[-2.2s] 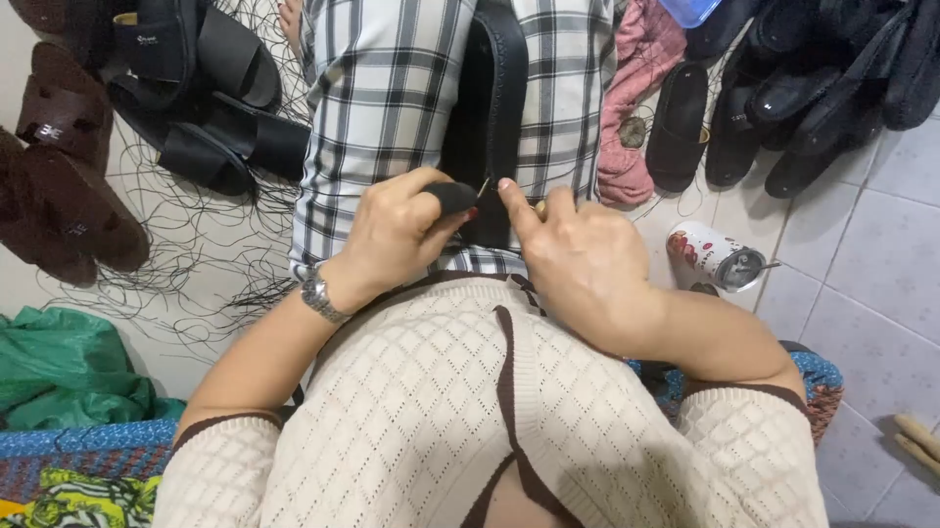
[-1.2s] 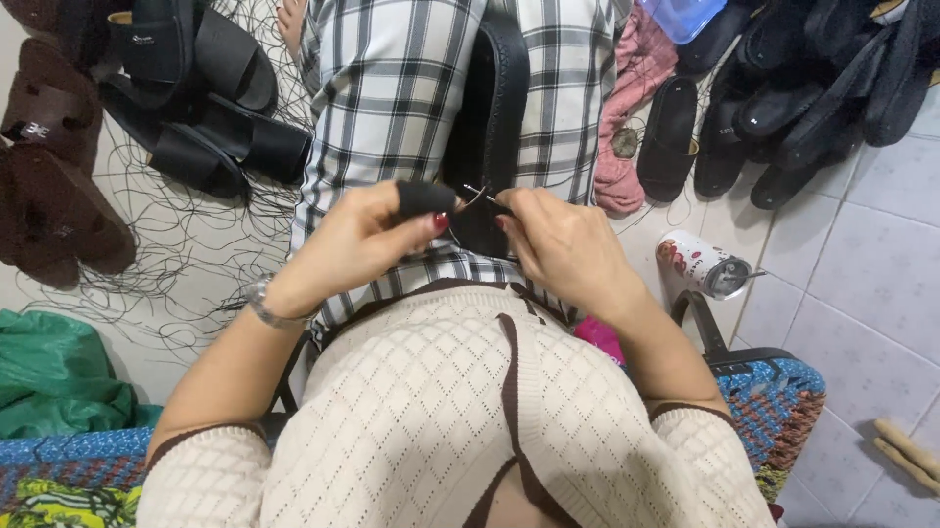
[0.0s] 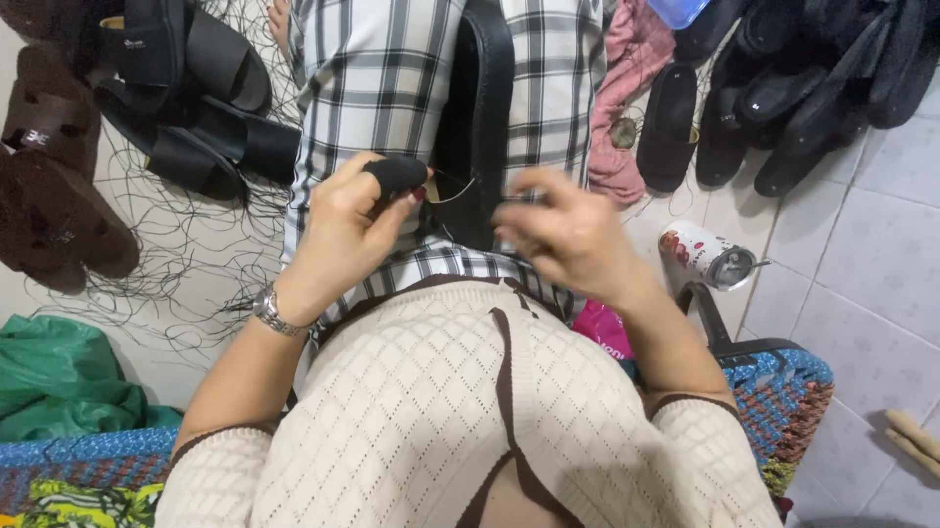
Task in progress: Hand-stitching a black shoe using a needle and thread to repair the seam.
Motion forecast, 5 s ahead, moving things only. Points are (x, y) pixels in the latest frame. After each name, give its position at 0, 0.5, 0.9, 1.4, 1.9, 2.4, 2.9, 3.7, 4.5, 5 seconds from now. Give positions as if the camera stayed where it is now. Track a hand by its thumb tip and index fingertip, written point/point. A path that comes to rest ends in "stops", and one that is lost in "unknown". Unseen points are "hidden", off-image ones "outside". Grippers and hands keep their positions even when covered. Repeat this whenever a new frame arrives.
wooden-handled stitching awl: (526, 232) (522, 224) (531, 220) (543, 215) (511, 224) (537, 195) (529, 207) (505, 210) (599, 207) (536, 218)
black sewing thread: (463, 183) (466, 191) (505, 177) (492, 197) (444, 210) (450, 196) (447, 201) (443, 209) hidden hidden
left hand: (414, 190)/(419, 184) (423, 196)/(419, 197) (188, 174)/(155, 188) (414, 272)/(394, 262) (401, 266)/(371, 288) (417, 219)/(381, 204) (466, 220)/(433, 235) (397, 233)/(374, 242) (440, 215)/(410, 224) (438, 234)/(425, 247)
right hand: (505, 236)/(508, 222) (532, 203)/(522, 195) unknown

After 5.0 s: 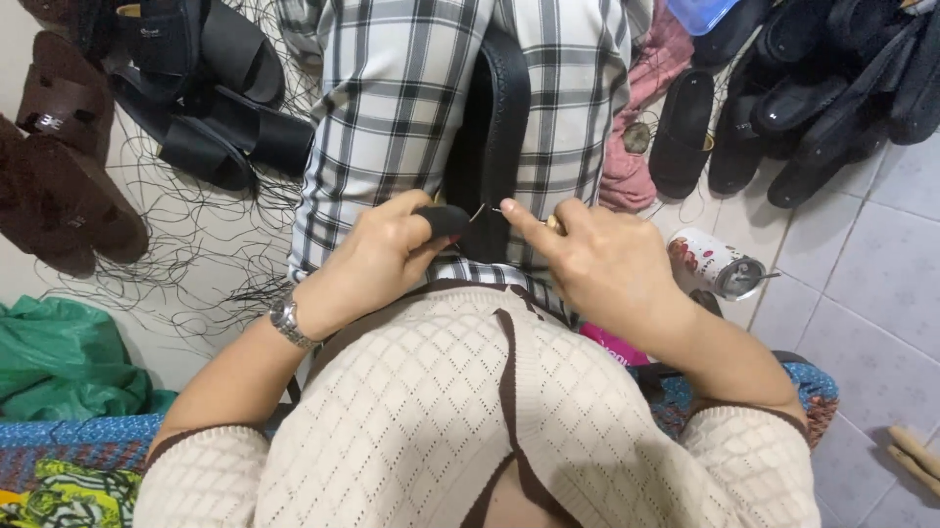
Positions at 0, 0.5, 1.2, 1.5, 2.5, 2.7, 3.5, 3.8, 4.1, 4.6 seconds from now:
wooden-handled stitching awl: (548, 223) (490, 205) (551, 227) (577, 239) (600, 237) (604, 237) (572, 206) (615, 176) (546, 215) (545, 221)
black sewing thread: hidden hidden (459, 246) (519, 220) (598, 229) (479, 202) (481, 205) (475, 210) (454, 206) hidden
left hand: (448, 235)/(435, 247) (453, 231)/(447, 237) (442, 225)/(407, 237) (400, 197)/(404, 191) (244, 177)/(219, 167) (414, 228)/(402, 229) (428, 264)/(379, 272) (359, 288)/(334, 307) (348, 195)/(342, 179) (475, 231)/(448, 241)
right hand: (553, 242)/(512, 211) (522, 231)/(505, 215) (566, 257)/(522, 212) (539, 240)/(535, 215) (543, 233)/(533, 216) (544, 248)/(527, 216) (534, 186)/(530, 194) (570, 165)/(576, 152) (540, 238)/(505, 200) (547, 245)/(511, 212)

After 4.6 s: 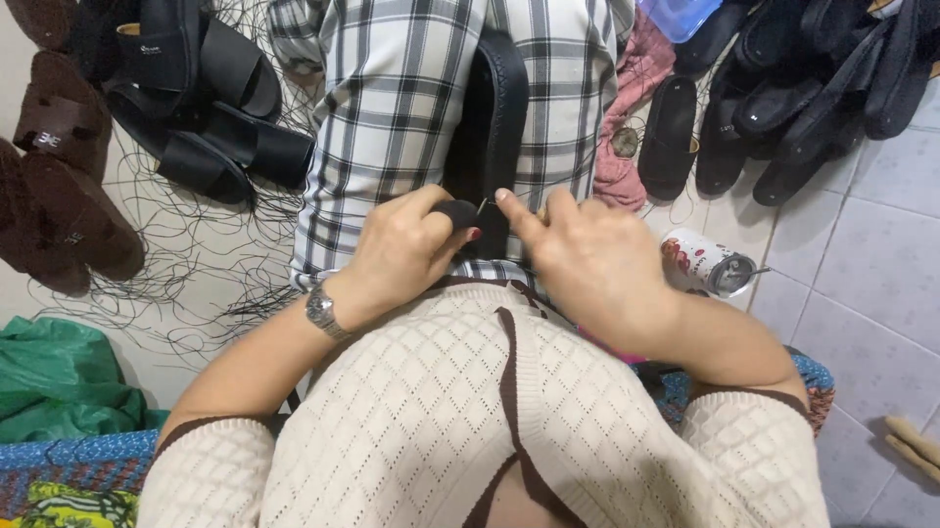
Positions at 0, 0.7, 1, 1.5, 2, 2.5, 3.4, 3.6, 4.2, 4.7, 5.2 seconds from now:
wooden-handled stitching awl: (540, 216) (522, 214) (529, 214) (502, 207) (517, 225) (498, 208) (541, 237) (558, 249) (531, 220) (540, 221) (549, 222)
black sewing thread: hidden hidden hidden hidden (461, 199) (462, 237) (474, 194) (489, 199) (502, 190) (547, 198) (487, 201)
left hand: (472, 229)/(447, 239) (474, 223)/(453, 235) (470, 222)/(452, 234) (468, 222)/(449, 235) (433, 229)/(428, 203) (441, 258)/(451, 246) (420, 203)/(431, 186) (428, 200)/(440, 181) (407, 192)/(400, 198) (402, 223)/(384, 230) (427, 195)/(422, 204)
right hand: (543, 238)/(508, 209) (536, 230)/(500, 210) (532, 230)/(498, 209) (518, 224)/(492, 206) (533, 320)/(558, 327) (502, 233)/(503, 209) (511, 244)/(510, 237) (515, 274)/(528, 245) (571, 192)/(552, 188) (661, 203)/(658, 178) (520, 213)/(520, 207)

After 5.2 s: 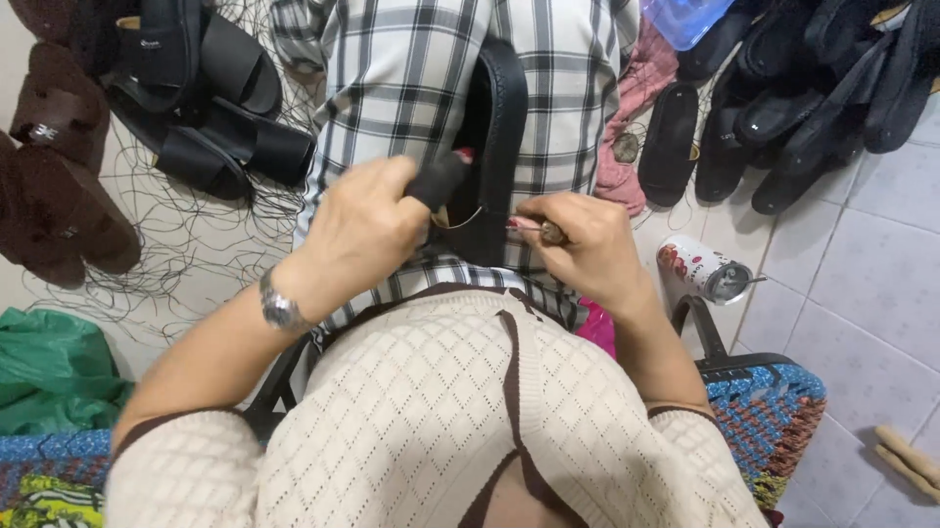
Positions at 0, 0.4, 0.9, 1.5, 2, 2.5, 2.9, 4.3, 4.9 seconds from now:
wooden-handled stitching awl: (546, 232) (520, 229) (532, 228) (548, 226) (509, 214) (512, 210) (498, 209) hidden (586, 188)
black sewing thread: (485, 210) (459, 209) (454, 204) hidden hidden (457, 216) (475, 216) hidden (503, 205)
left hand: (425, 202)/(420, 211) (423, 220)/(389, 241) (186, 145)/(149, 174) (484, 238)/(454, 243) (482, 236)/(452, 242) (414, 232)/(391, 241) (457, 221)/(446, 222) (192, 140)/(157, 150) (455, 299)/(458, 297)
right hand: (518, 223)/(518, 216) (493, 212)/(498, 222) (558, 214)/(535, 187) (550, 246)/(513, 212) (530, 231)/(502, 220) (538, 232)/(535, 220) (522, 224)/(510, 212) outside (540, 183)/(537, 189)

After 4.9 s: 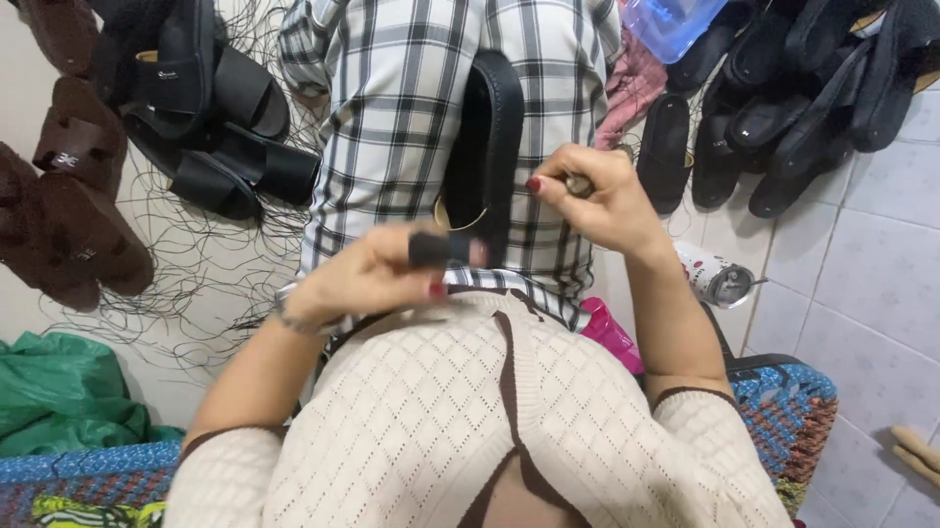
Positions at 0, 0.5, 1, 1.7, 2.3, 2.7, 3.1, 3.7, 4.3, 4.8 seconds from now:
wooden-handled stitching awl: (576, 185) (540, 182) (495, 133) (486, 153) (503, 332) (478, 167) (461, 185) (645, 163) (645, 153) (556, 211)
black sewing thread: (496, 202) (463, 219) hidden hidden hidden hidden hidden hidden hidden hidden
left hand: (454, 291)/(457, 290) (418, 272)/(380, 290) (420, 246)/(360, 260) (266, 178)/(224, 160) (423, 273)/(428, 189) (154, 212)/(153, 208) (254, 165)/(241, 177) (387, 154)/(391, 116) (407, 135)/(391, 78) (505, 157)/(436, 171)
right hand: (532, 182)/(530, 188) (504, 167)/(503, 174) (496, 121)/(525, 34) (486, 152)/(507, 54) (488, 335)/(465, 326) (470, 166)/(531, 54) (458, 174)/(511, 85) (655, 185)/(648, 164) (648, 160)/(643, 143) (547, 221)/(511, 195)

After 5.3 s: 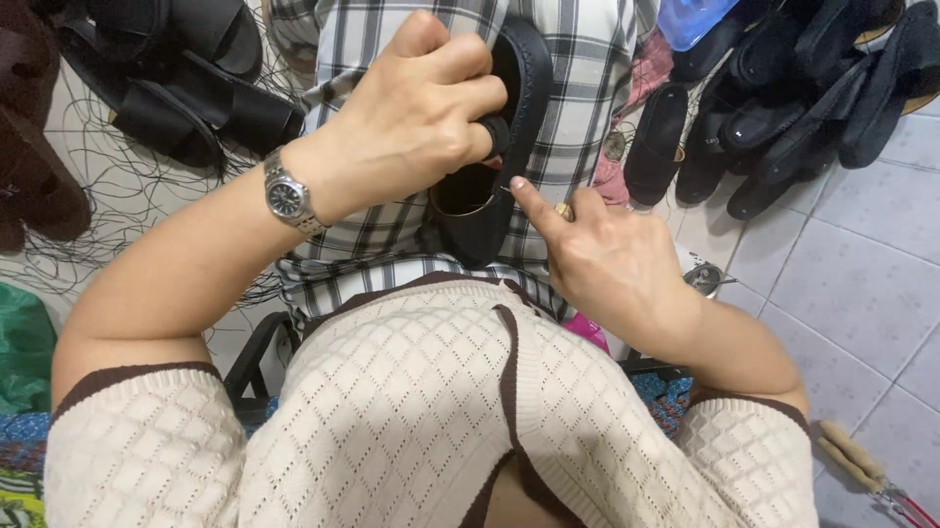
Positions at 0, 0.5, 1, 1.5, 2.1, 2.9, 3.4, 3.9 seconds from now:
wooden-handled stitching awl: (560, 211) (538, 194) (497, 184) (497, 192) (580, 231) (631, 206) (464, 219) hidden
black sewing thread: hidden hidden hidden (474, 217) (522, 214) (543, 203) (449, 218) hidden
left hand: (490, 92)/(468, 118) (498, 102)/(474, 113) (478, 121)/(432, 147) (442, 255)/(465, 246) (473, 241)/(473, 143) (469, 201)/(475, 145) (439, 242)/(456, 177) (194, 73)/(210, 80)
right hand: (559, 235)/(517, 179) (548, 209)/(509, 183) (511, 203)/(503, 183) (522, 209)/(518, 203) (579, 254)/(569, 198) (572, 218)/(575, 213) (483, 232)/(467, 222) (884, 211)/(906, 183)

